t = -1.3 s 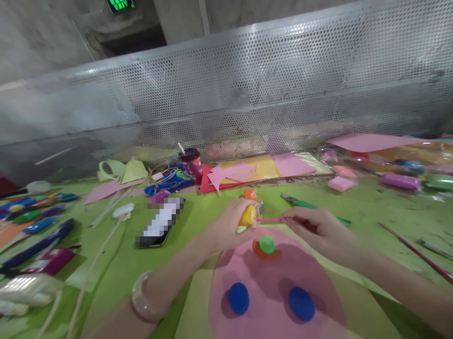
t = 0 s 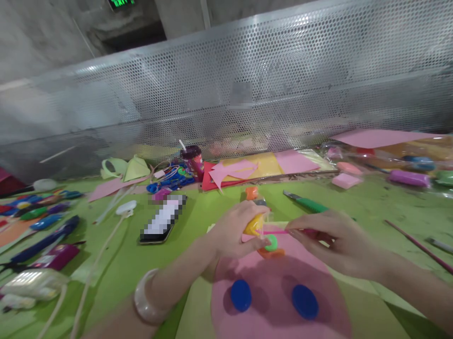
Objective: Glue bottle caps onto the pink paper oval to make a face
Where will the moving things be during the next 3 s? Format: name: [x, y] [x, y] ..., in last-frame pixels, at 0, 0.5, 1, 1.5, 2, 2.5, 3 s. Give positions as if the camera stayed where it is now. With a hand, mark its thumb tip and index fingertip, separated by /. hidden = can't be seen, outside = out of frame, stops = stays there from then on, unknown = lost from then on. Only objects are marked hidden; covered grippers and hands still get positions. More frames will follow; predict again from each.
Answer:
yellow clay in plastic wrapper: [256, 225] [253, 216] [257, 217] [257, 218] [257, 219] [254, 223] [254, 228]
thin pink sculpting tool: [285, 232] [285, 223] [292, 218] [291, 222] [291, 226] [288, 225] [285, 237]
left hand: [268, 241]/[272, 213] [266, 228]/[264, 203] [272, 226]/[266, 205] [276, 226]/[269, 209] [274, 229]/[266, 209] [269, 235]/[265, 212] [268, 242]/[268, 219]
right hand: [295, 230]/[286, 240] [298, 228]/[288, 229] [302, 221]/[295, 228] [299, 226]/[294, 234] [302, 230]/[294, 239] [292, 226]/[294, 246] [293, 232]/[291, 252]

